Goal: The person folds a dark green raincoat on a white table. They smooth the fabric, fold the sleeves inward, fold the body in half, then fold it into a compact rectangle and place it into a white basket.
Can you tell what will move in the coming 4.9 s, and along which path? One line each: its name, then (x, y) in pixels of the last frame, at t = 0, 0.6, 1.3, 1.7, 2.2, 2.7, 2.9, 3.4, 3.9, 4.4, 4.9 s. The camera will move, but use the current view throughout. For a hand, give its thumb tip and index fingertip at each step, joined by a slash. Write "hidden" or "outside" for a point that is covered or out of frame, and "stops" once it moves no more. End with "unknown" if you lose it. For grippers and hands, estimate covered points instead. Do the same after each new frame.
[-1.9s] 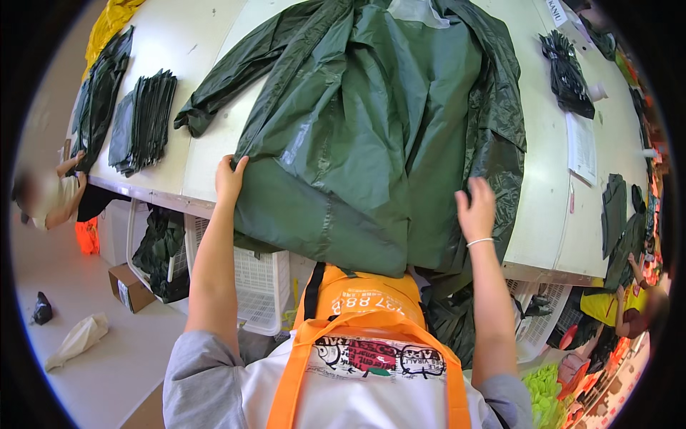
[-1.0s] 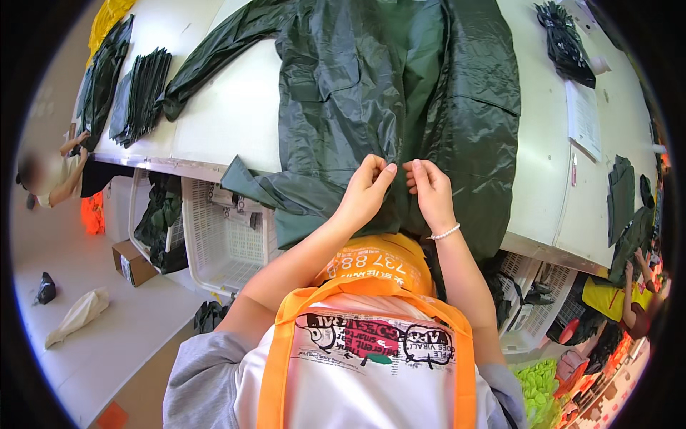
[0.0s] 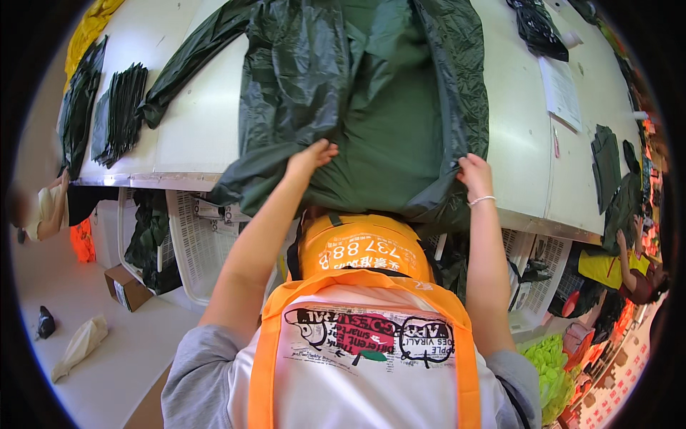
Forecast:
dark green raincoat: (362, 102) (368, 103) (371, 103) (369, 106) (368, 107) (366, 105) (359, 94) (372, 87) (353, 84) (343, 70) (343, 75)
left hand: (326, 141)/(332, 146) (382, 162)/(382, 163) (387, 161)/(386, 164) (375, 169)/(378, 171) (376, 175)/(367, 179) (355, 237)/(331, 222) (354, 258)/(336, 243) (266, 170)/(273, 183) (242, 56)/(245, 69) (213, 65)/(186, 74) (356, 30)/(351, 11)
right hand: (459, 158)/(458, 155) (394, 167)/(399, 163) (389, 182)/(386, 187) (390, 176)/(389, 180) (388, 175)/(387, 180) (387, 67)/(385, 65) outside (509, 78)/(508, 77) (429, 74)/(428, 76) (513, 109)/(532, 106) (370, 27)/(373, 16)

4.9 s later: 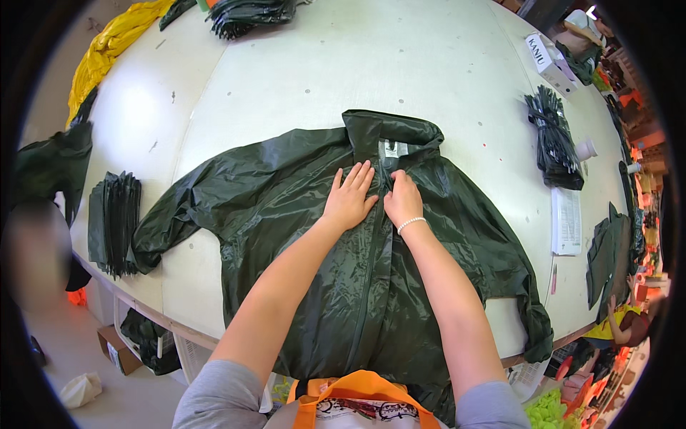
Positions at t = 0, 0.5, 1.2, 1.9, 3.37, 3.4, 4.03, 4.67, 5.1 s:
dark green raincoat: (359, 257) (364, 253) (361, 252) (360, 248) (370, 249) (370, 248) (362, 249) (360, 251) (357, 254)
left hand: (375, 196)/(371, 168) (380, 194)/(375, 169) (380, 186)/(374, 176) (385, 191)/(388, 181) (388, 156)/(389, 152) (388, 155)/(389, 150) (385, 155)/(372, 158) (383, 152)/(370, 161) (371, 214)/(353, 224)
right hand: (390, 190)/(394, 175) (393, 187)/(398, 189) (391, 188)/(395, 189) (391, 184)/(394, 186) (399, 170)/(407, 176) (397, 166)/(407, 171) (388, 162)/(391, 159) (381, 171)/(386, 159) (376, 232)/(379, 231)

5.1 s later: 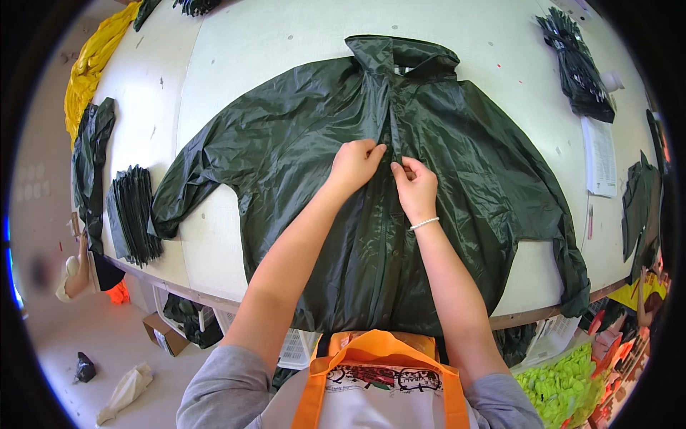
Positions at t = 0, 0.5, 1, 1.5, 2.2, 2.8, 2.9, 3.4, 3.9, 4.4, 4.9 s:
dark green raincoat: (375, 193) (373, 197) (375, 204) (379, 190) (386, 182) (386, 202) (383, 202) (382, 212) (382, 218) (389, 219) (399, 219)
left hand: (385, 147)/(367, 161) (366, 141)/(372, 154) (281, 258)/(260, 237) (313, 193)/(285, 177) (386, 167)/(381, 183) (394, 250)/(377, 258) (394, 246)/(383, 258) (392, 250)/(390, 259) (357, 282)/(340, 254) (387, 307)/(367, 309) (388, 307)/(378, 317)
right hand: (393, 166)/(397, 165) (378, 163)/(382, 159) (471, 276)/(495, 260) (471, 179)/(480, 167) (389, 182)/(393, 178) (398, 217)/(408, 216) (404, 251)/(411, 249) (391, 256)/(398, 250) (436, 274)/(450, 255) (397, 313)/(408, 316) (384, 323)/(399, 320)

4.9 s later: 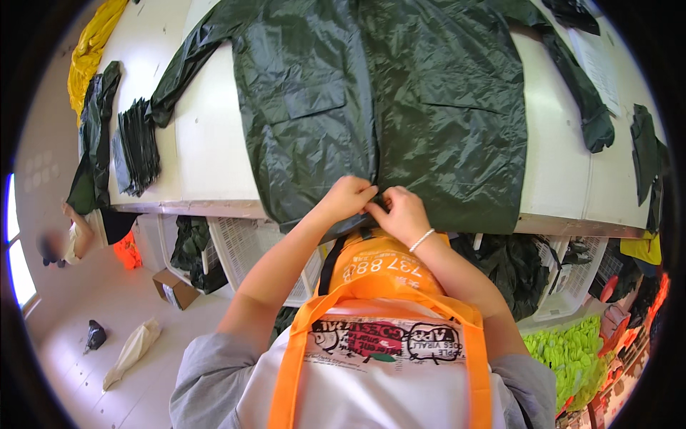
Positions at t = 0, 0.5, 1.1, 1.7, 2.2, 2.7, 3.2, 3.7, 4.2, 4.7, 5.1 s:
dark green raincoat: (377, 91) (390, 69) (390, 66) (379, 97) (378, 95) (385, 112) (392, 119) (376, 106) (362, 106) (368, 114) (370, 113)
pink thread snips: hidden hidden hidden hidden hidden hidden (612, 136) (364, 164) (388, 109) (389, 114) (371, 159)
left hand: (375, 191)/(365, 204) (355, 199)/(349, 215) (355, 155)/(341, 136) (364, 210)/(359, 214) (344, 229)/(339, 235) (367, 241)/(359, 241) (376, 245)/(369, 245) (287, 172)/(290, 148) (290, 131)/(280, 127) (369, 157)/(362, 154) (359, 149)/(357, 148)
right hand: (370, 206)/(388, 206) (366, 214)/(367, 212) (361, 213)/(361, 211) (372, 215)/(376, 211) (524, 122)/(520, 119) (595, 149)/(595, 156) (622, 126)/(617, 128) (370, 171)/(364, 149) (370, 121)/(381, 124) (369, 120)/(384, 118) (374, 166)/(376, 155)

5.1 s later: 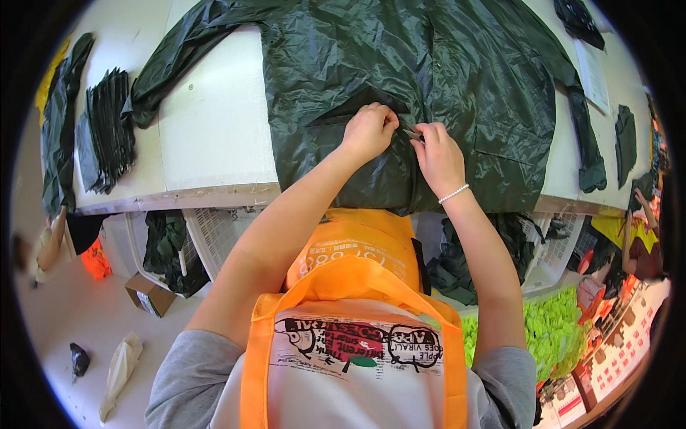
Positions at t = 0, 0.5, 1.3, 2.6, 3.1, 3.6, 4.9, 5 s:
dark green raincoat: (409, 86) (412, 86) (381, 61) (307, 85) (320, 81) (309, 88) (300, 91) (310, 94)
pink thread snips: (414, 134) (408, 125) (353, 120) (277, 150) (293, 133) (268, 148) hidden hidden
left hand: (394, 123)/(390, 122) (395, 123)/(389, 121) (154, 116)/(139, 128) (233, 153)/(247, 159) (251, 161)/(253, 150) (250, 162)/(255, 151) (176, 100)/(164, 105) (245, 148)/(216, 150)
right hand: (415, 141)/(420, 129) (412, 132)/(414, 125) (348, 130)/(344, 108) (259, 153)/(248, 144) (265, 132)/(268, 116) (262, 160)/(268, 140) (222, 168)/(231, 168) (292, 71)/(292, 72)

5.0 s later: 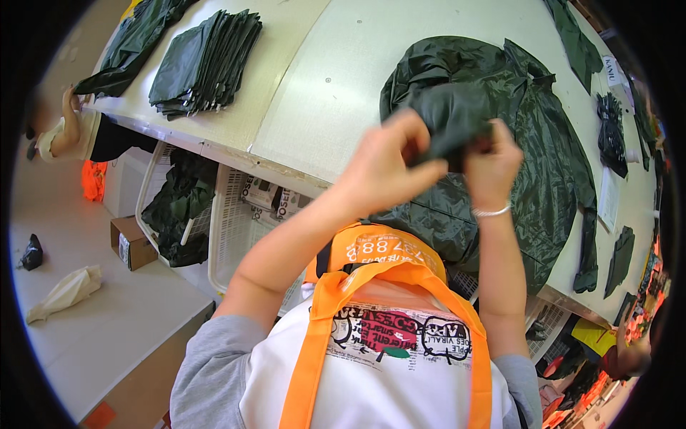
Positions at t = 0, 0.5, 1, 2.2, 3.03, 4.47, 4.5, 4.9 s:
dark green raincoat: (493, 161) (491, 162) (484, 166) (472, 168) (469, 152) (488, 187) (488, 188) (481, 198)
pink thread snips: hidden (499, 175) (473, 172) (457, 183) (423, 187) (548, 237) (550, 234) (553, 228)
left hand: (435, 165)/(416, 153) (344, 110)/(328, 106) (397, 160)/(391, 158) (386, 200)/(388, 193) (377, 197)/(381, 186) (469, 233)/(480, 205) (469, 233)/(481, 205) (481, 224)/(486, 202)
right hand: (474, 138)/(482, 141) (489, 159)/(500, 167) (461, 178)/(476, 167) (429, 167)/(435, 172) (413, 192)/(421, 182) (544, 240)/(544, 239) (546, 233)/(546, 233) (545, 225)/(545, 226)

